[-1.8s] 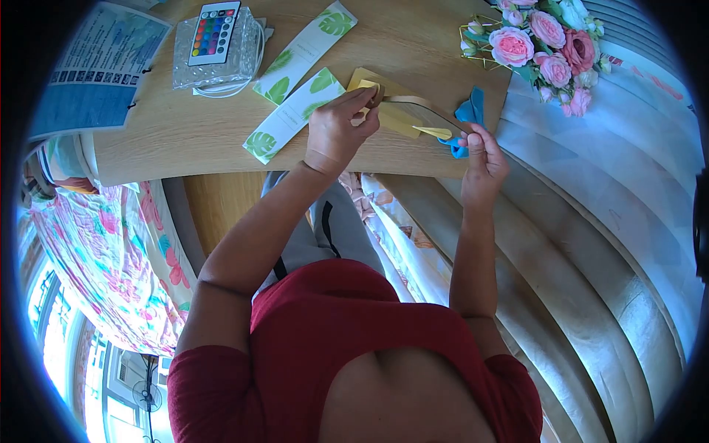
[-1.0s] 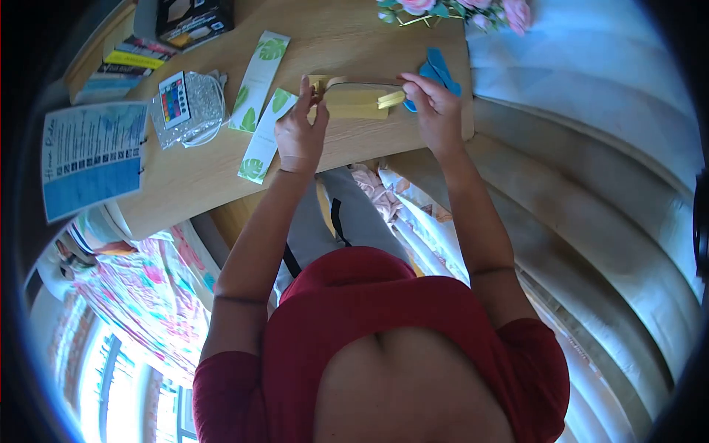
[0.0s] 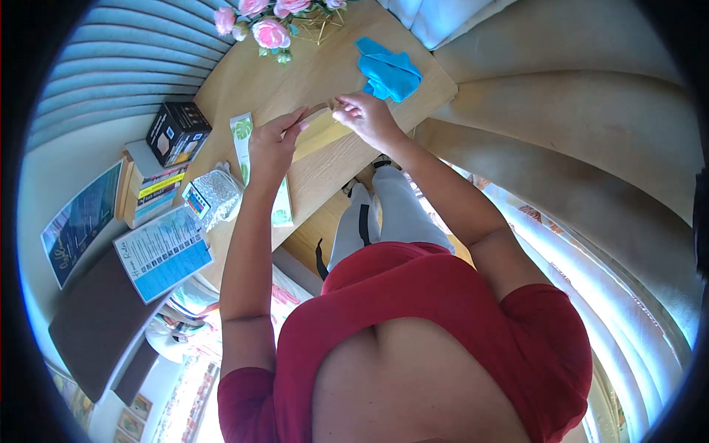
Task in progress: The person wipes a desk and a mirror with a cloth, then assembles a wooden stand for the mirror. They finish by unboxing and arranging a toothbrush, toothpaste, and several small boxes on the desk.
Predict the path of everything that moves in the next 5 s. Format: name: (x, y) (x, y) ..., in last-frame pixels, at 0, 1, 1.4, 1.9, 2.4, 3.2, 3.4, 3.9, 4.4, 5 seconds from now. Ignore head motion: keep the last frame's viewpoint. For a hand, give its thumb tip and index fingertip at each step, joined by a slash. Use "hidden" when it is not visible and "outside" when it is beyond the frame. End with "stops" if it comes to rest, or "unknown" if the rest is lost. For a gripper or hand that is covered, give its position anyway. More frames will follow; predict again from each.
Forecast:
mirror with wooden stand: (319, 117) (319, 120) (320, 119) (318, 122) (298, 142) (290, 146) (292, 145) (289, 144) (293, 143) (292, 138)
left hand: (306, 124)/(305, 110) (293, 134)/(292, 118) (294, 135)/(292, 119) (295, 135)/(293, 118) (270, 148)/(242, 133) (283, 170)/(257, 146) (280, 159)/(269, 139) (276, 152)/(265, 132) (281, 168)/(259, 155) (267, 161)/(244, 146)
right hand: (334, 114)/(337, 101) (332, 121)/(326, 106) (332, 121)/(326, 106) (328, 122)/(327, 103) (328, 123)/(334, 107) (335, 124)/(335, 109) (330, 122)/(333, 113) (328, 123)/(333, 113) (331, 129)/(332, 115) (372, 100)/(365, 78)

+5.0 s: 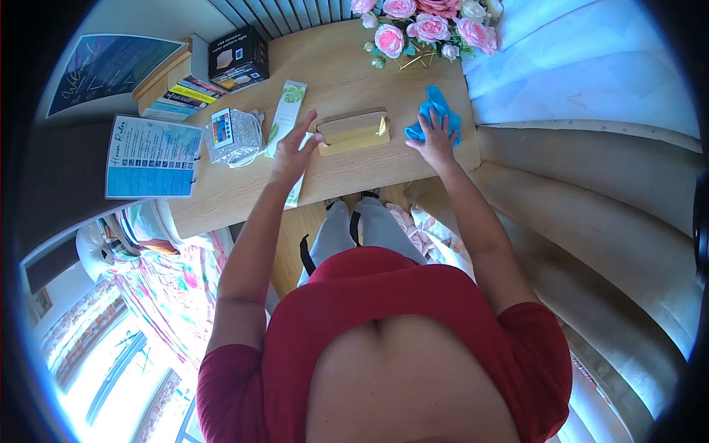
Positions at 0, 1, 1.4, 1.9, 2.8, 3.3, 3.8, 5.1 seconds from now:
mirror with wooden stand: (352, 130) (364, 124) (357, 127) (352, 130) (322, 47) (336, 21) (320, 18) (320, 18)
blue cloth: (436, 117) (339, 139) (353, 158) (436, 132) stops
clear cube lamp with cable: (235, 136) (235, 136) (235, 136) (235, 136) (235, 136) (235, 136) (235, 136) (257, 110)
white remote with colored buttons: (222, 128) (222, 128) (222, 128) (222, 128) (222, 128) (222, 128) (222, 128) (249, 96)
left hand: (321, 135)/(308, 110) (331, 121)/(338, 117) (333, 120)/(340, 115) (311, 149)/(302, 137) (295, 64)/(302, 72) (313, 35)/(319, 48) (320, 70)/(304, 60) (269, 138)/(255, 134)
right hand: (418, 138)/(424, 119) (339, 165)/(337, 146) (356, 169)/(361, 160) (388, 154)/(394, 131) (352, 75)/(359, 55) (365, 65)/(371, 47) (361, 86)/(366, 66) (309, 77)/(305, 65)

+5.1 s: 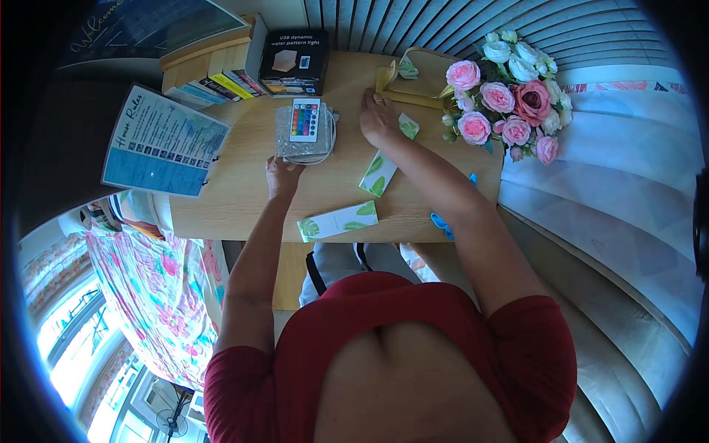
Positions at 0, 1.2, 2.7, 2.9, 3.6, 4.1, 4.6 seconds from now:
clear cube lamp with cable: (305, 134) (351, 114) (349, 95) (350, 95) (348, 96) (351, 95) (350, 83)
white remote with colored buttons: (305, 120) (359, 101) (353, 72) (353, 72) (355, 82) (352, 83) (352, 69)
left hand: (306, 165)/(290, 154) (336, 143)/(319, 106) (338, 132)/(321, 99) (340, 135)/(322, 100) (323, 119)/(318, 93) (314, 102)/(321, 97) (311, 91)/(316, 97)
right hand: (367, 114)/(366, 97) (353, 147)/(368, 112) (357, 129)/(375, 96) (364, 127)/(376, 97) (372, 83)/(382, 59) (370, 105)/(367, 96) (370, 97)/(373, 83)

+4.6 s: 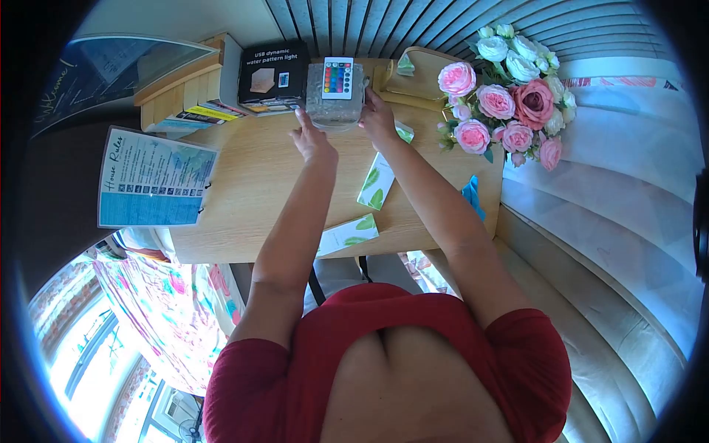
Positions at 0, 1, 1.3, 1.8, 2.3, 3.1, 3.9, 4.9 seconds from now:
clear cube lamp with cable: (335, 95) (337, 76) stops
white remote with colored buttons: (337, 78) (336, 49) (337, 58) stops
white box with green leaf print: (383, 168) (383, 168) (383, 168) (383, 168) (383, 168) (378, 241) (344, 250) (322, 172)
white box with green leaf print: (341, 236) (341, 236) (341, 236) (341, 236) (341, 236) (341, 236) (341, 236) (267, 156)
left hand: (295, 109)/(302, 112) (348, 63)/(346, 41) (350, 80)/(348, 57) (388, 70)/(393, 49) (380, 85)/(382, 56) (395, 290)/(382, 232) (351, 277)/(344, 239) (254, 240)/(237, 171)
right hand: (359, 106)/(361, 89) (386, 111)/(387, 98) (426, 117)/(436, 107) (426, 108)/(431, 97) (415, 107)/(432, 97) (387, 277)/(402, 231) (341, 320)/(363, 300) (299, 238)/(322, 190)

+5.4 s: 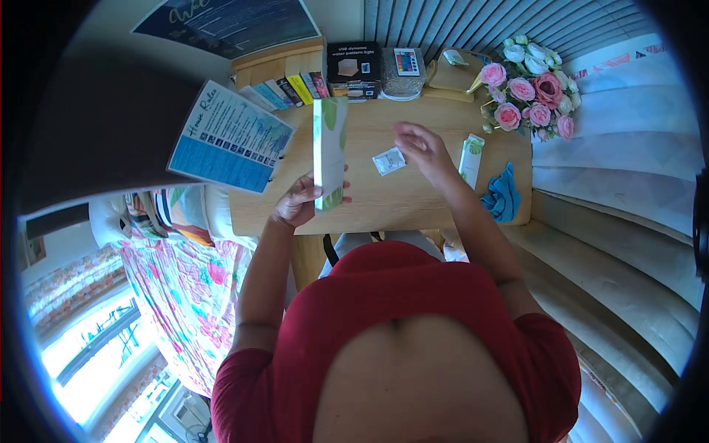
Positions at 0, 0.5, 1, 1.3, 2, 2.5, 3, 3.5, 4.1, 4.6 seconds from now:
white box with green leaf print: (329, 154) (364, 129) (342, 126) (313, 128) (324, 169) (362, 173) (380, 165) (335, 189) (354, 235) (363, 188)
white toothbrush: hidden hidden (405, 161) (403, 164) (411, 173) (417, 181) stops
left hand: (320, 190)/(339, 163) (382, 187)/(375, 145) (383, 173)/(363, 129) (358, 162)/(342, 135) (302, 174)/(334, 161) (360, 178)/(380, 165) (361, 171)/(403, 167) (321, 220)/(359, 207) (354, 242)/(362, 241) (386, 193)/(390, 190)
right hand: (396, 145)/(396, 130) (387, 165)/(373, 169) (430, 171)/(430, 168) (434, 163)/(438, 157) (405, 160)/(396, 145) (411, 209)/(418, 197) (401, 238)/(405, 229) (348, 263)/(349, 258) (404, 235)/(420, 212) (413, 207)/(427, 198)

